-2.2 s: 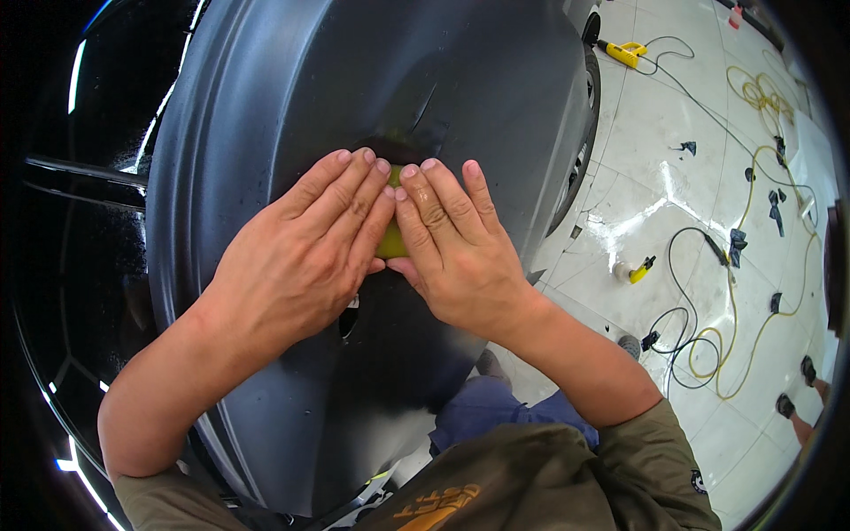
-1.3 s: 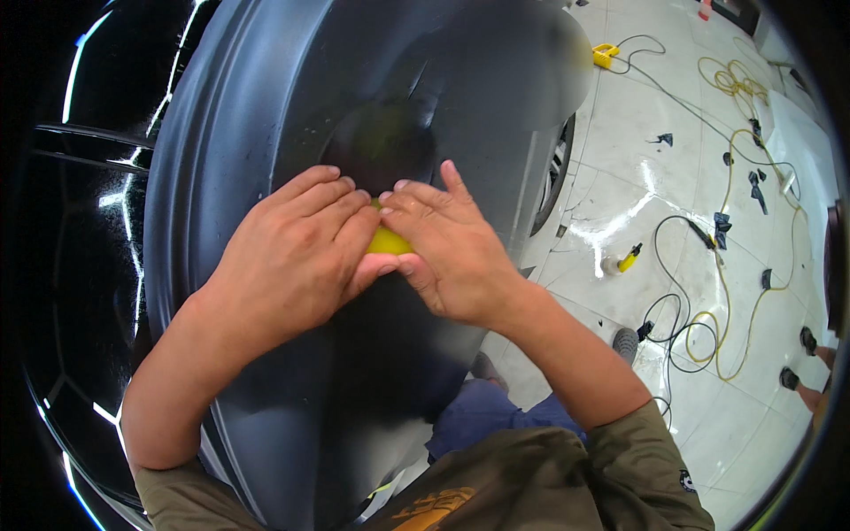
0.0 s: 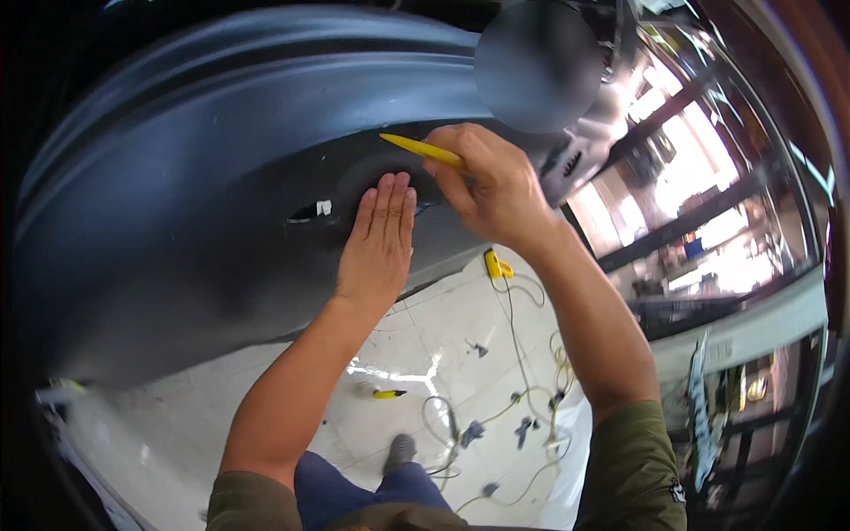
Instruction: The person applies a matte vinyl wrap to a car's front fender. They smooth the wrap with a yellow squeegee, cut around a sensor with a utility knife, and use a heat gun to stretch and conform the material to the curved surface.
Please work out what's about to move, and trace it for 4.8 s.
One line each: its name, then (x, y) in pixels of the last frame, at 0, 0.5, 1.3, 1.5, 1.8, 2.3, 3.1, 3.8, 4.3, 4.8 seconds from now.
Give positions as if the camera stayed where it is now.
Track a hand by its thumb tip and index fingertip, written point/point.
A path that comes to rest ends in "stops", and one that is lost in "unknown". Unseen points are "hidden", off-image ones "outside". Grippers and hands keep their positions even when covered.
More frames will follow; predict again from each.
yellow squeegee: (428, 150) (399, 146) (384, 148) (384, 149) (463, 108) (397, 150) (392, 165) (369, 166) (365, 178) (390, 245)
left hand: (410, 247)/(409, 188) (406, 230)/(406, 177) (411, 227)/(407, 176) (412, 225)/(408, 175) (410, 219)/(408, 169) (411, 220)/(407, 171) (413, 229)/(412, 184) (413, 228)/(393, 181) (339, 207)/(317, 168) (351, 170)/(336, 71)
right hand: (437, 168)/(434, 145) (417, 159)/(424, 146) (414, 158)/(407, 150) (413, 160)/(410, 154) (443, 122)/(457, 94) (417, 153)/(398, 153) (414, 169)/(398, 161) (396, 169)/(391, 162) (391, 180)/(387, 174) (415, 243)/(415, 241)

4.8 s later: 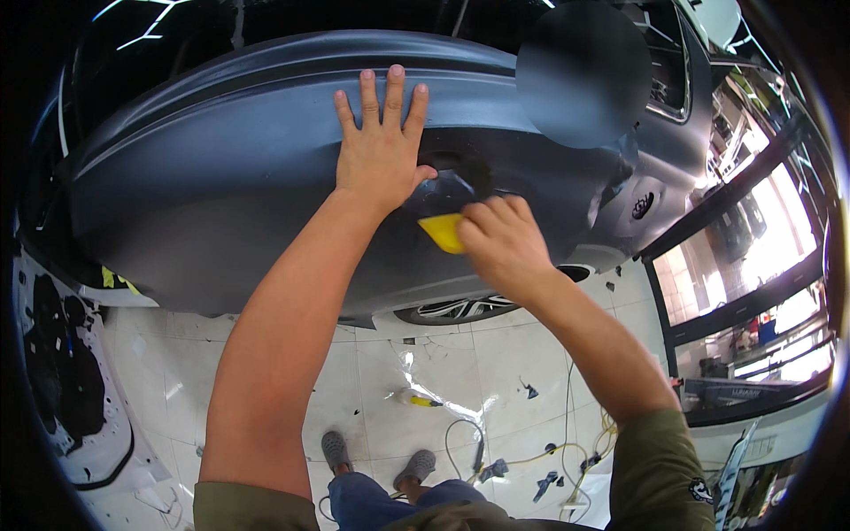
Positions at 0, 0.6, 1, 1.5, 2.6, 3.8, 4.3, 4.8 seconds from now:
yellow squeegee: (448, 232) (449, 163) (470, 157) (521, 148) (478, 153) (501, 183) (455, 160) (464, 355)
left hand: (430, 168)/(422, 85) (449, 162)/(440, 84) (441, 150)/(434, 79) (450, 159)/(445, 79) (446, 140)/(443, 75) (441, 167)/(470, 91) (441, 162)/(475, 90) (442, 161)/(506, 96)
right hand: (470, 236)/(470, 233) (475, 170)/(470, 156) (491, 173)/(494, 162) (529, 164)/(526, 148) (500, 173)/(500, 163) (509, 198)/(511, 190) (464, 176)/(475, 167) (465, 350)/(473, 337)

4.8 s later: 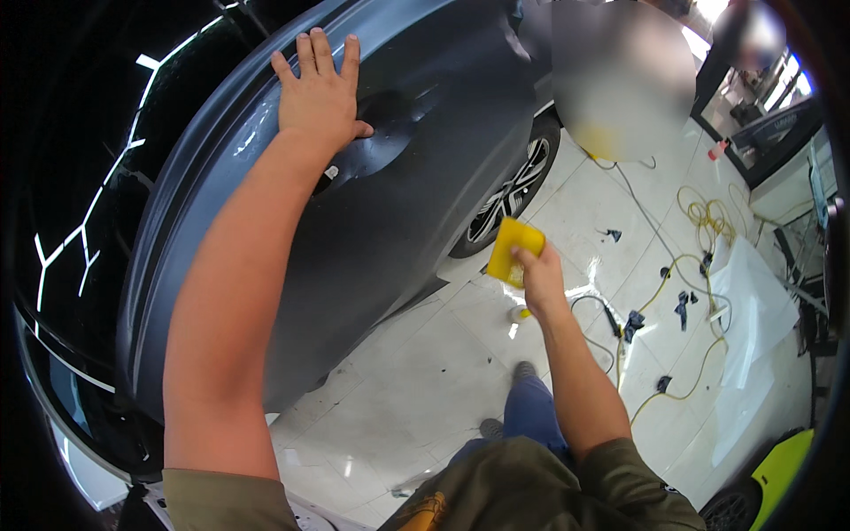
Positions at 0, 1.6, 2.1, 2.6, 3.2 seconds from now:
yellow squeegee: (515, 252) (430, 141) (408, 105) (415, 114) (425, 121)
left hand: (357, 124)/(350, 36) (364, 124)/(372, 37) (362, 119)/(376, 40) unknown
right hand: (511, 247)/(510, 232) (429, 152)/(429, 126) (392, 131)/(373, 110) (386, 141)/(377, 121) (393, 155)/(387, 130)

